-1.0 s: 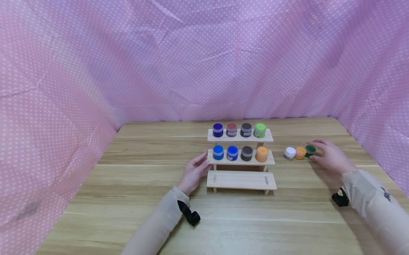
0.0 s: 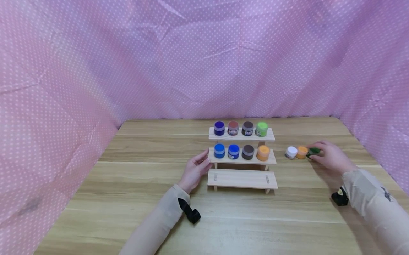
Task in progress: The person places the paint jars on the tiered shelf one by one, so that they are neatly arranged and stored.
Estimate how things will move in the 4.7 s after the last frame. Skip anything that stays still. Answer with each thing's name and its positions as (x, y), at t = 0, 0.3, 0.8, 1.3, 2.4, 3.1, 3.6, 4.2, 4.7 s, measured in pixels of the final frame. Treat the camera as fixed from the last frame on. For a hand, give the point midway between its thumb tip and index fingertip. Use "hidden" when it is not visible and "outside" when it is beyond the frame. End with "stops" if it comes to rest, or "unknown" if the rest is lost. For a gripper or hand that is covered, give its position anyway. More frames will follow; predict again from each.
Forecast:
dark green paint jar: (313, 152) (314, 154) (315, 157) (317, 158) (309, 159) (277, 161) (247, 166) (228, 170) (220, 173)
right hand: (310, 153) (312, 155) (314, 157) (316, 158) (307, 161) (274, 164) (244, 171) (224, 176) (216, 178)

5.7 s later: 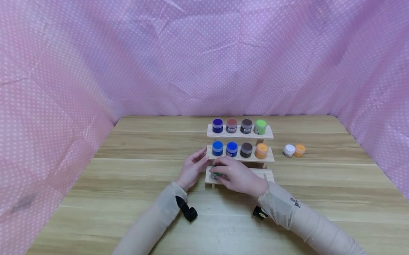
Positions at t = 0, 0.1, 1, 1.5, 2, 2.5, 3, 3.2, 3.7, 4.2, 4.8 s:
right hand: (211, 177) (211, 177) (214, 175) (226, 173) (246, 176) (269, 174) (285, 168) (290, 166) (297, 159) (299, 153) (297, 150)

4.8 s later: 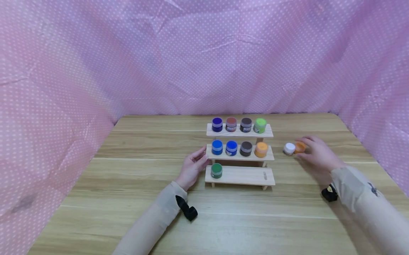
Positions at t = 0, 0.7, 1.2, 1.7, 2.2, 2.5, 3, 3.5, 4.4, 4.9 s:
orange paint jar: (300, 147) (301, 148) (302, 150) (305, 152) (303, 154) (295, 158) (282, 162) (255, 163) (239, 165) (236, 166)
right hand: (297, 148) (298, 149) (300, 151) (302, 153) (300, 156) (294, 161) (280, 163) (250, 166) (236, 168) (233, 169)

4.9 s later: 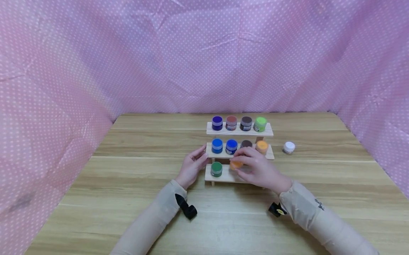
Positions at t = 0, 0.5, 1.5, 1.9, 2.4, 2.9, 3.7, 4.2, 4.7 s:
orange paint jar: (236, 164) (233, 170) stops
right hand: (233, 168) (228, 174) (227, 174) (229, 171) (242, 170) (257, 168) (276, 159) (280, 154) (284, 147)

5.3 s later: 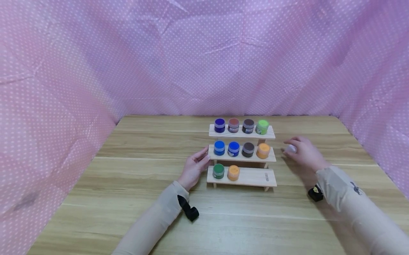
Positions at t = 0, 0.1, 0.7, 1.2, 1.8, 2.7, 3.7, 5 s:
white paint jar: (291, 149) (291, 149) (291, 150) (293, 149) (294, 150) (295, 152) (286, 152) (250, 171)
right hand: (285, 148) (286, 148) (286, 149) (288, 149) (291, 149) (293, 152) (286, 152) (248, 174)

